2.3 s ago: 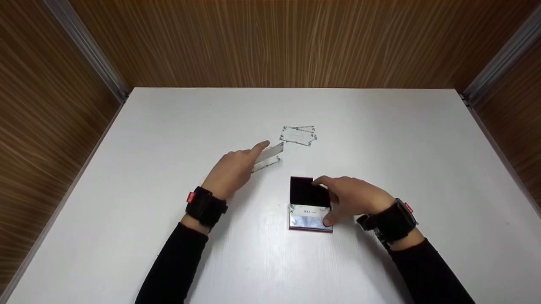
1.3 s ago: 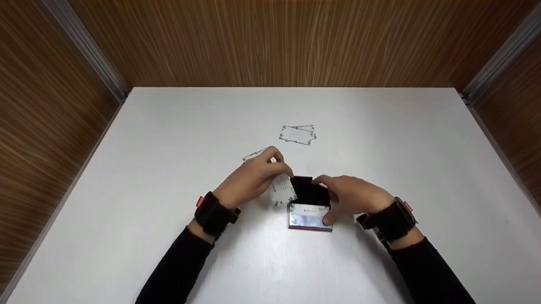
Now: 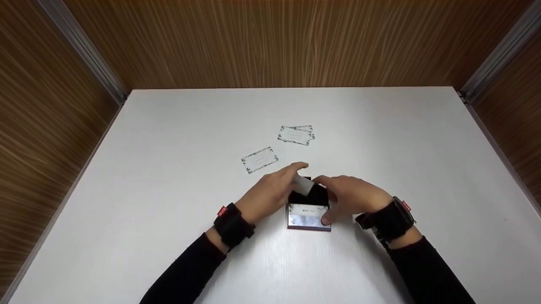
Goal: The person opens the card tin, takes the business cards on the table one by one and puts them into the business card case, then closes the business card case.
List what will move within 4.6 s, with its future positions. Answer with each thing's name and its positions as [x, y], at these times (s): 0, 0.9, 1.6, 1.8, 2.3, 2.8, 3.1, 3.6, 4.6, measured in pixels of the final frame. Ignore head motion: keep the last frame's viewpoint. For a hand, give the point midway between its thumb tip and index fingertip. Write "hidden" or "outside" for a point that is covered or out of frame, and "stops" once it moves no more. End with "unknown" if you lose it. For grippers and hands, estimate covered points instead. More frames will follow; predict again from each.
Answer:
white business card with leafy border: [301, 185] [306, 196] [308, 201] [309, 204] [309, 210] stops
left hand: [307, 176] [311, 185] [311, 196] [313, 198] [310, 206] [311, 206] [310, 207] [309, 208] [308, 203]

